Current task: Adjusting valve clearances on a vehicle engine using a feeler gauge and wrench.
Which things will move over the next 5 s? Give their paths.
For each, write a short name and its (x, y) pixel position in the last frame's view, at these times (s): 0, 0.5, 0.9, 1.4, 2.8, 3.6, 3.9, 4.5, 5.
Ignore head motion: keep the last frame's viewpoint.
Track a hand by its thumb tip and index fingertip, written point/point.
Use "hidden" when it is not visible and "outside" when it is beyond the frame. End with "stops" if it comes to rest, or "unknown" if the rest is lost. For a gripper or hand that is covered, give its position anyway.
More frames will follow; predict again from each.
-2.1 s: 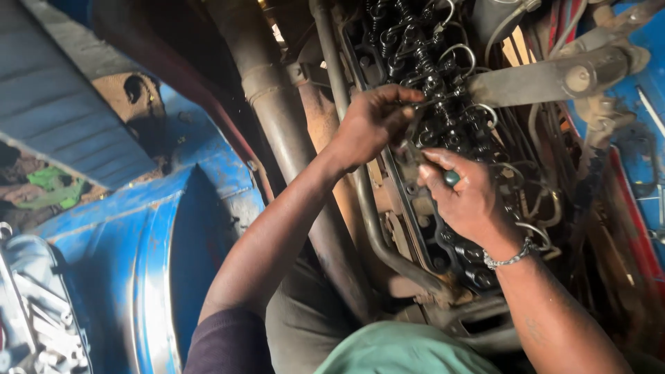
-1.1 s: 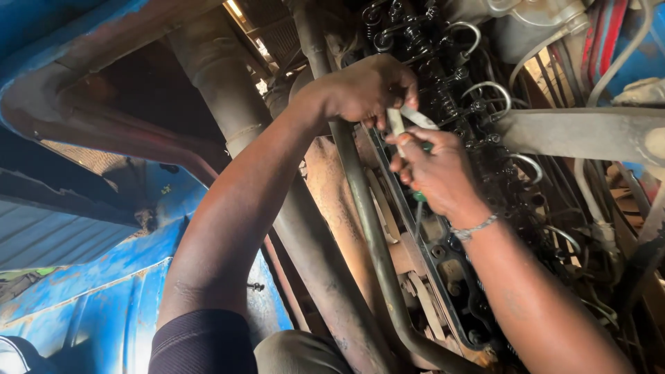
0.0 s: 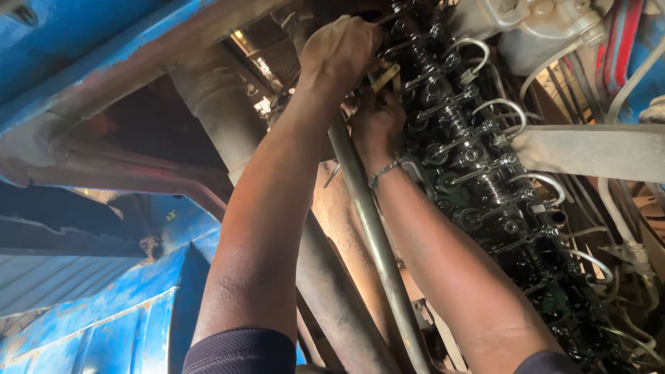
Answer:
metal feeler gauge: (384, 79) (390, 74) (390, 71) (387, 68) (390, 85) (392, 68) (400, 65) (396, 47) (395, 69)
green-handled screwdriver: (334, 175) (334, 174) (335, 178) (330, 174) hidden outside outside hidden hidden
combination wrench: hidden hidden hidden hidden outside hidden hidden outside (492, 30)
left hand: (363, 38)/(362, 50) (378, 43)/(371, 48) (372, 37)/(370, 47) (371, 37)/(364, 48) (397, 67)/(395, 60) (394, 52)/(387, 31) (400, 42)/(393, 32) (384, 25)/(387, 21) (401, 22)/(395, 9)
right hand: (366, 88)/(360, 94) (371, 85)/(363, 89) (373, 76)/(365, 86) (369, 77)/(362, 87) outside unknown

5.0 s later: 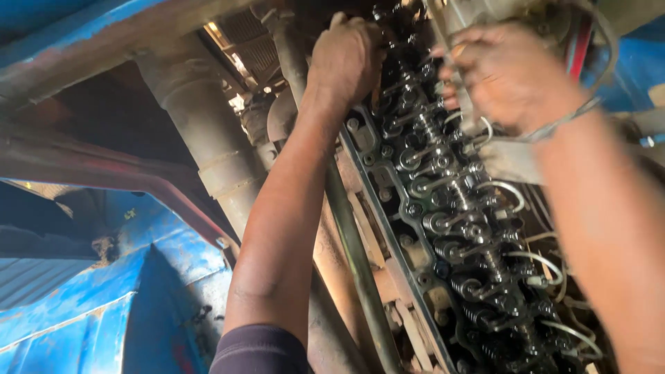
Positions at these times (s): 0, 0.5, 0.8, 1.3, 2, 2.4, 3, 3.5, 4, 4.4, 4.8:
metal feeler gauge: (375, 96) (371, 95) (368, 95) (363, 94) (363, 94) (363, 94) (355, 93) (356, 97) stops
combination wrench: (453, 68) (408, 96) (405, 96) (379, 89) (411, 103) (405, 103) (373, 89) (374, 79) (390, 93) (397, 104) (385, 104)
left hand: (380, 57)/(375, 46) (370, 65)/(395, 40) (373, 70)/(396, 48) (361, 35)/(362, 32) (325, 78)/(306, 57) (327, 94)/(293, 72) (318, 93)/(291, 74) (300, 97)/(282, 80) (303, 99)/(283, 83) (304, 100)/(285, 83) (323, 147)/(296, 120)
right hand: (448, 55)/(450, 64) (409, 98)/(413, 74) (408, 98)/(409, 76) (372, 102)/(363, 102) (412, 112)/(403, 115) (399, 115)/(393, 118) (358, 92)/(348, 95) (358, 69)/(340, 79) (382, 86)/(367, 101) (387, 99)/(380, 115) (380, 94)/(372, 109)

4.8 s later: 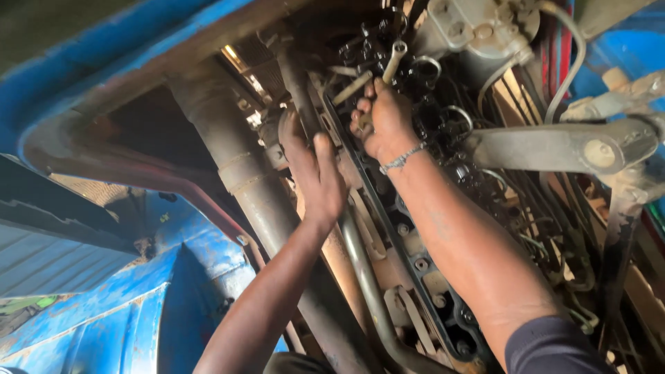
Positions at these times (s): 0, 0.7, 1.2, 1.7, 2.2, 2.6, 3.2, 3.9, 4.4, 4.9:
combination wrench: (382, 87) (373, 85) (401, 89) (397, 90) (380, 86) (398, 88) (395, 93) (376, 87) (374, 89) (527, 115)
left hand: (318, 131)/(292, 106) (297, 144)/(286, 125) (313, 141)/(291, 123) (314, 139)/(293, 125) (311, 139)/(293, 126) (310, 139)/(296, 127) (311, 142)/(297, 129) (286, 135)/(288, 127) (314, 153)/(289, 128) (338, 166)/(308, 137)
right hand: (377, 78)/(369, 94) (354, 68)/(346, 77) (401, 80)/(393, 97) (395, 85)/(389, 95) (375, 78)/(364, 91) (392, 87)/(386, 95) (392, 91)/(385, 101) (358, 95)/(367, 98) (368, 97)/(365, 104) (502, 171)/(506, 171)

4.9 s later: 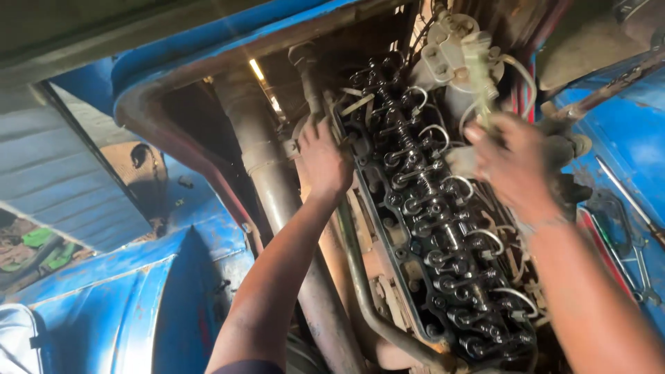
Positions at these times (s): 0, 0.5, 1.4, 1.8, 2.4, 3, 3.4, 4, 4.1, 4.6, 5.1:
metal feeler gauge: (357, 105) (357, 105) (357, 105) (357, 93) (358, 91) (364, 90) (354, 98) (370, 110) (371, 111) (369, 110) (370, 105)
combination wrench: (482, 88) (662, 266) hidden hidden hidden hidden hidden hidden hidden hidden hidden
left hand: (343, 141)/(322, 115) (345, 107)/(339, 81) (349, 59)/(344, 70) (341, 60)/(338, 67) (340, 54)/(341, 68) (343, 58)/(346, 63) (345, 67)/(344, 76) (355, 80)/(357, 88) stops
right hand: (467, 131)/(471, 134) (654, 286)/(664, 286) (345, 110)/(340, 115) (347, 98)/(336, 101) (346, 94)/(336, 94) (345, 101)/(337, 101) (359, 102)/(343, 94) (353, 122)/(346, 120) (352, 124)/(345, 122) (354, 116)/(345, 119) (355, 106)/(347, 111)

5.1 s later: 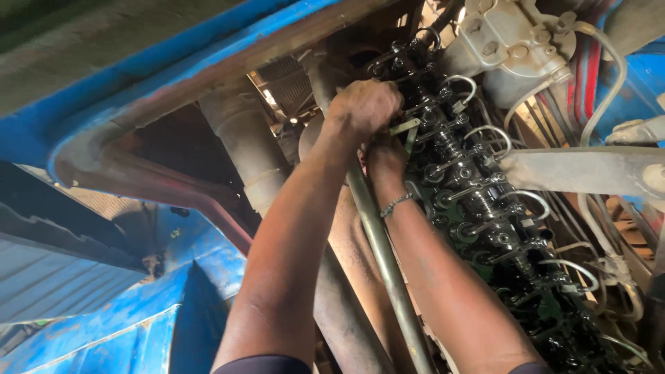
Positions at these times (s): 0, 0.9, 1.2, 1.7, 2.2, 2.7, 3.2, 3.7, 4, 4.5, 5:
metal feeler gauge: (404, 127) (414, 130) (415, 133) (414, 122) (406, 132) (427, 158) (461, 196) (455, 219) (450, 207) (452, 200) (458, 203)
left hand: (384, 103)/(386, 107) (403, 103)/(405, 106) (406, 97)/(404, 103) (396, 95)/(397, 99) (396, 96)/(393, 105) (413, 136)/(418, 138) (440, 196)/(433, 190) (437, 200)/(438, 197) (433, 185)/(434, 182) (428, 171)/(436, 170) (434, 176)/(436, 176)
right hand: (385, 128)/(376, 134) (394, 145)/(383, 148) (392, 140)/(384, 141) (394, 125)/(384, 133) (389, 147)/(380, 152) (407, 168)/(395, 180) (437, 207)/(431, 209) (439, 226)/(425, 226) (427, 208)/(415, 211) (427, 200)/(416, 203) (433, 201)/(422, 204)

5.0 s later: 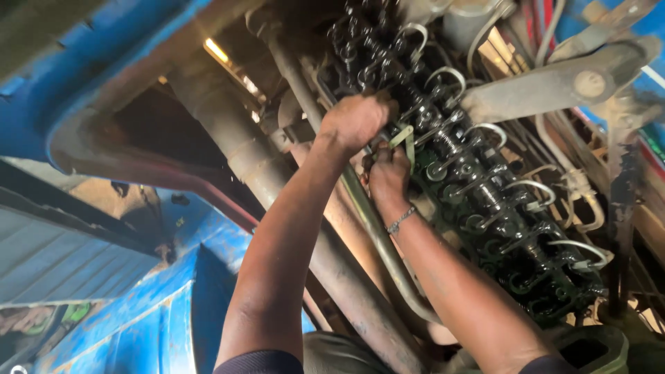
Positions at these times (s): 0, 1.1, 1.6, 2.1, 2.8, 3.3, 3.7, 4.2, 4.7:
metal feeler gauge: (401, 136) (406, 135) (410, 128) (401, 145) (408, 132) (405, 140) (378, 152) stops
combination wrench: hidden hidden hidden hidden hidden hidden hidden (659, 183) (579, 165)
left hand: (375, 116)/(378, 117) (374, 115)/(371, 123) (379, 115)/(376, 123) (380, 125)/(371, 134) (376, 116)/(379, 120) (379, 121)/(386, 119) (358, 136)/(365, 121) (349, 130)/(356, 113) (367, 134)/(366, 126)
right hand: (381, 141)/(372, 146) (390, 143)/(379, 156) (398, 133)/(384, 154) (387, 150)/(386, 157) (395, 137)/(380, 155) (387, 149)/(372, 160) (478, 263)/(470, 252) outside unknown

